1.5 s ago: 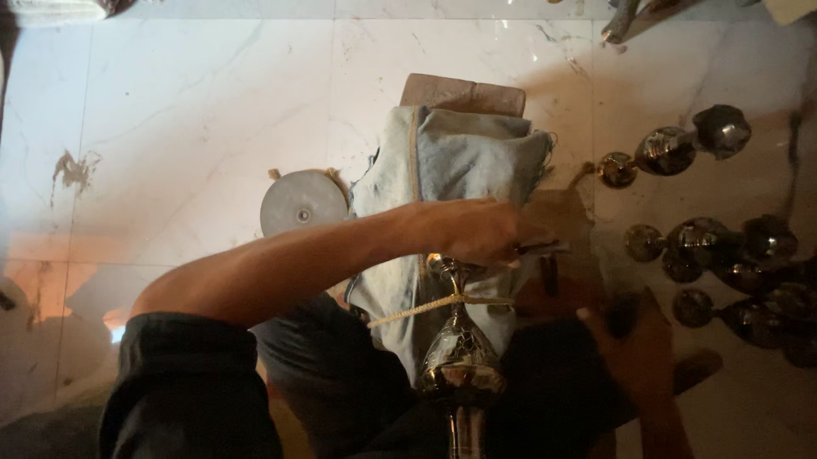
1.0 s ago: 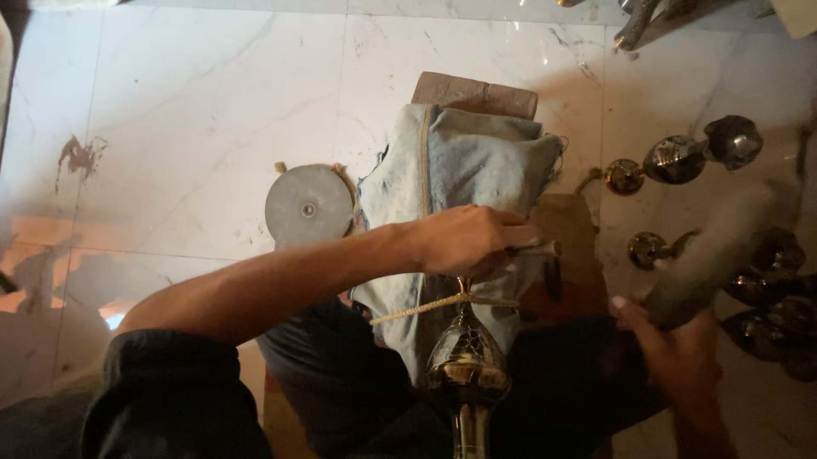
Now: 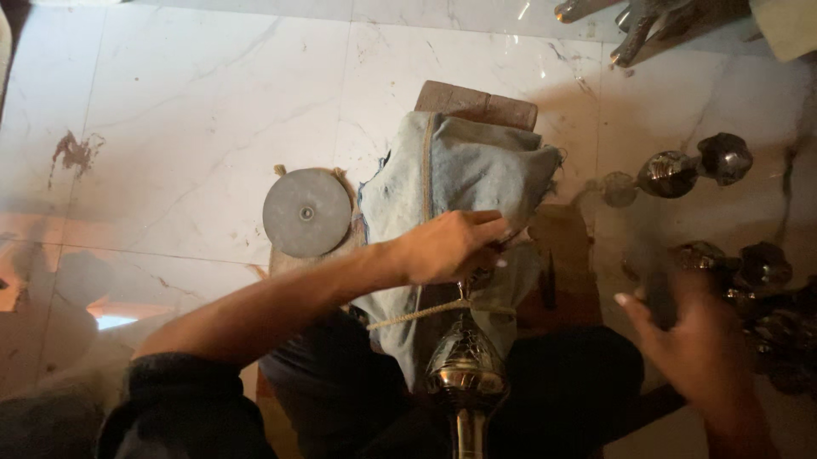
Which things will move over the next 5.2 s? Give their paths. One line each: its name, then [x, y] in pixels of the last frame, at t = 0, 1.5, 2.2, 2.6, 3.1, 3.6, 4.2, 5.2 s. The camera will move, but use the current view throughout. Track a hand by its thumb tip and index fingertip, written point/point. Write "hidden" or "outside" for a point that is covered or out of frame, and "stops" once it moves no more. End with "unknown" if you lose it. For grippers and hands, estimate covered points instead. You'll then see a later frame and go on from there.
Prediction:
engraved brass vase: [466, 365] [466, 365] [466, 365] [466, 365] [466, 365] [466, 365] [466, 365] [451, 381]
small metal chisel: [511, 238] [484, 216] [464, 221] [460, 213] [440, 226] [426, 239] [420, 238] [394, 267]
flat wooden mallet stick: [654, 268] [648, 223] [554, 216] [628, 185] [524, 208] [512, 228] [476, 158] [539, 319]
left hand: [501, 262]/[513, 237] [481, 246]/[491, 212] [466, 254]/[465, 232] [466, 246]/[466, 219] [455, 248]/[450, 225] [446, 248]/[439, 229] [439, 250]/[431, 241] [415, 278]/[397, 256]
right hand: [623, 308]/[643, 264] [641, 275]/[693, 209] [624, 267]/[587, 197] [629, 249]/[652, 181] [611, 243]/[541, 194] [606, 254]/[534, 211] [542, 227]/[486, 162] [509, 386]/[515, 349]

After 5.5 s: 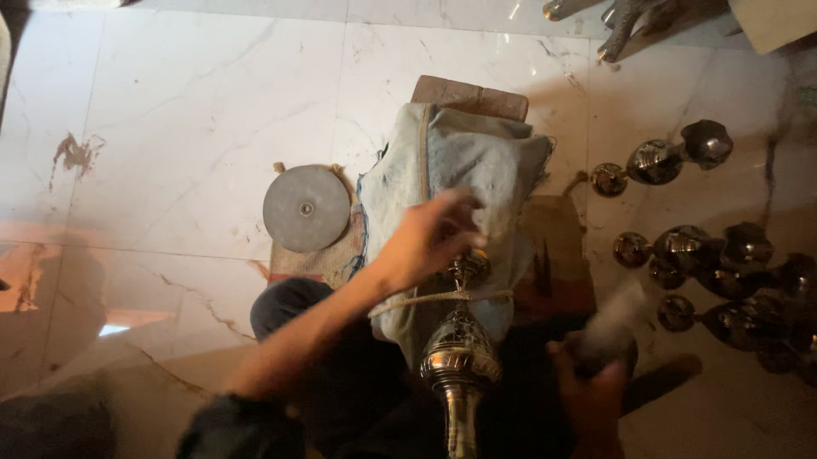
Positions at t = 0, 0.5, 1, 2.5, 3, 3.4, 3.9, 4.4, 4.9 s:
small metal chisel: [460, 219] [527, 235] [516, 227] [475, 206] [476, 212] [459, 222] [460, 216] [440, 227] [436, 220]
flat wooden mallet stick: [606, 334] [691, 285] [671, 221] [630, 176] [634, 141] [574, 176] [553, 193] [551, 165] [559, 151]
left hand: [476, 241]/[477, 203] [513, 258]/[540, 233] [506, 251]/[524, 228] [480, 234]/[486, 200] [473, 240]/[482, 211] [467, 246]/[463, 221] [466, 242]/[470, 215] [456, 248]/[448, 233] [450, 242]/[446, 227]
right hand: [552, 347]/[577, 337] [609, 298]/[634, 296] [601, 266]/[630, 278] [614, 228]/[645, 199] [602, 219]/[619, 211] [606, 210]/[622, 198] [602, 213]/[611, 199] [577, 198]/[585, 175] [562, 186]/[561, 129]

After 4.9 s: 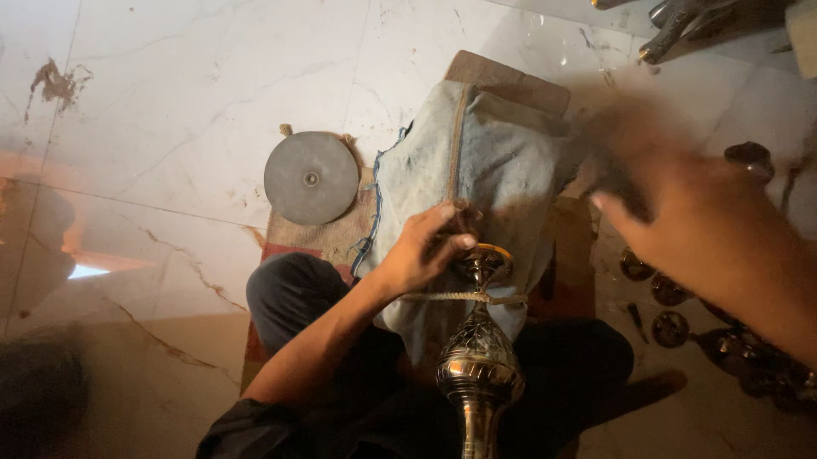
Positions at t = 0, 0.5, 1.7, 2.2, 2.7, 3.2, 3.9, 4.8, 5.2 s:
small metal chisel: [460, 217] [444, 230] [514, 233] [557, 247] [550, 242] [532, 223] [529, 234] [517, 218] [501, 224]
flat wooden mallet stick: [613, 163] [517, 186] [623, 362] [709, 315] [618, 279] [700, 289] [666, 287] [612, 241] [600, 234]
left hand: [473, 243]/[469, 225] [467, 243]/[461, 235] [517, 255]/[534, 215] [541, 262]/[562, 252] [532, 266]/[551, 241] [526, 252]/[538, 234] [516, 263]/[532, 232] [506, 248]/[518, 222] [496, 257]/[504, 230]
right hand: [608, 201]/[621, 139] [608, 222]/[551, 158] [570, 350]/[595, 354] [633, 326]/[671, 316] [619, 336]/[647, 282] [636, 333]/[688, 315] [642, 317]/[663, 284] [662, 302]/[656, 236] [673, 316]/[656, 243]

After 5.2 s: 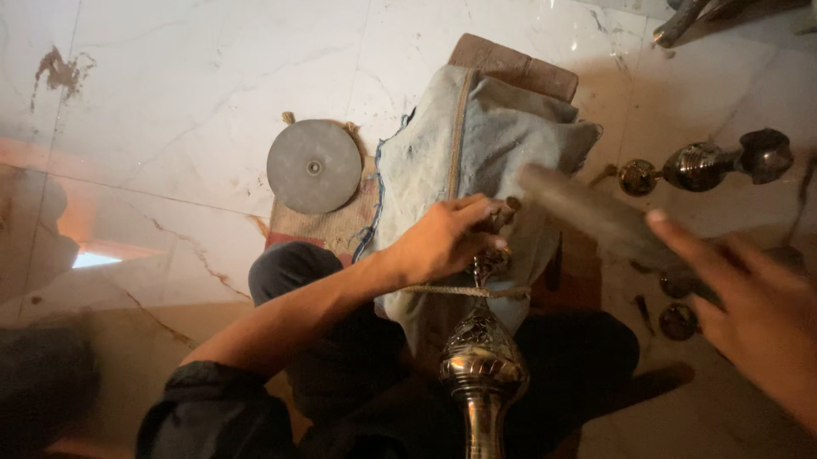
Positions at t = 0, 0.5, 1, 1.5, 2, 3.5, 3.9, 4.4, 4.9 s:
small metal chisel: [503, 213] [505, 204] [478, 210] [473, 200] [456, 209] [546, 225] [551, 232] [524, 226] [534, 217]
flat wooden mallet stick: [606, 223] [738, 214] [597, 185] [752, 141] [581, 149] [602, 292] [670, 284] [676, 266] [740, 281]
left hand: [498, 246]/[506, 220] [500, 237]/[515, 205] [487, 241]/[488, 211] [482, 231]/[480, 206] [475, 235]/[466, 216] [528, 249]/[549, 220] [530, 249]/[546, 240] [513, 252]/[532, 221] [517, 244]/[535, 218]
right hand: [680, 307]/[664, 232] [677, 252]/[698, 242] [649, 245]/[641, 167] [684, 246]/[657, 185] [633, 221]/[616, 136] [570, 332]/[615, 317] [610, 297]/[652, 265] [639, 291]/[668, 260] [666, 283]/[742, 250]

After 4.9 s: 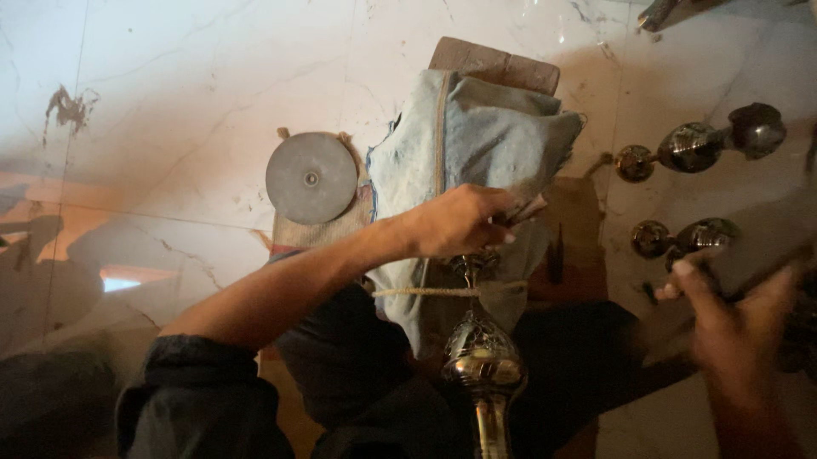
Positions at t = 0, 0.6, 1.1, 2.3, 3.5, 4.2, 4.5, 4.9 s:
engraved brass vase: [484, 358] [484, 358] [484, 358] [449, 338] [427, 289] [427, 282] stops
small metal chisel: [525, 212] [499, 211] [364, 221] [498, 417] hidden hidden hidden hidden
flat wooden mallet stick: [740, 261] [669, 229] [585, 302] hidden outside stops
left hand: [510, 240]/[526, 212] [491, 244]/[500, 213] [382, 236]/[376, 211] [382, 428]/[406, 414] [363, 355]/[373, 343] [362, 350]/[371, 335] [355, 346]/[366, 331] [369, 328]/[371, 309]
right hand: [665, 269]/[743, 229] [646, 265]/[678, 206] [556, 344]/[603, 320] [524, 432]/[548, 451] [643, 415]/[647, 422] [616, 391]/[621, 390] [609, 398]/[615, 398] [593, 356]/[600, 350]

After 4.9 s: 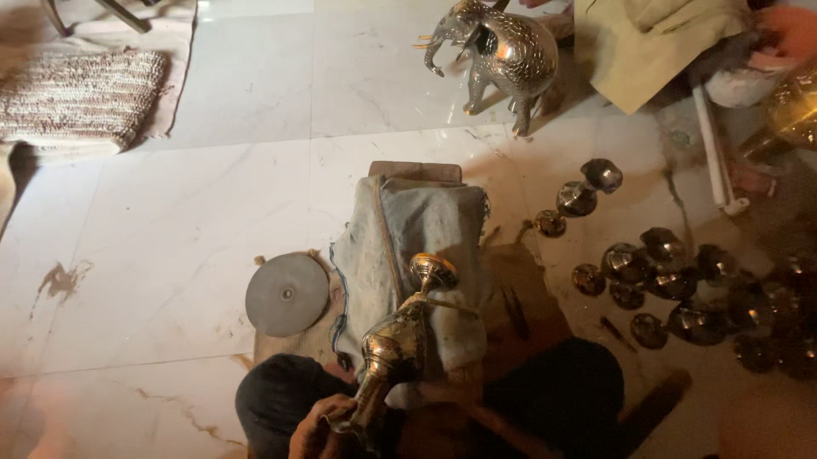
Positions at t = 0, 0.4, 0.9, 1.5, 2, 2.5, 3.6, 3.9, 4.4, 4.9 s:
engraved brass vase: [394, 349] [396, 344] [396, 346] [390, 323] [386, 312] [390, 315] [390, 321] stops
thin pen-like scriber: hidden hidden hidden hidden [421, 337] [406, 342] [406, 354] stops
left hand: [346, 406]/[346, 384] [350, 390]/[371, 360] [347, 399]/[355, 381] [339, 421]/[300, 360] [356, 428]/[313, 353] [346, 426]/[333, 363] [367, 429]/[315, 361] [368, 413]/[310, 363] [352, 440]/[341, 372] [364, 440]/[319, 366]
right hand: [525, 345]/[527, 336] [522, 342]/[525, 332] [529, 343]/[533, 330] [586, 282]/[597, 267] [379, 354]/[377, 342] [369, 354]/[372, 344] [367, 360]/[386, 360] [368, 363]/[384, 361] [367, 363]/[380, 356] [369, 367]/[386, 365]

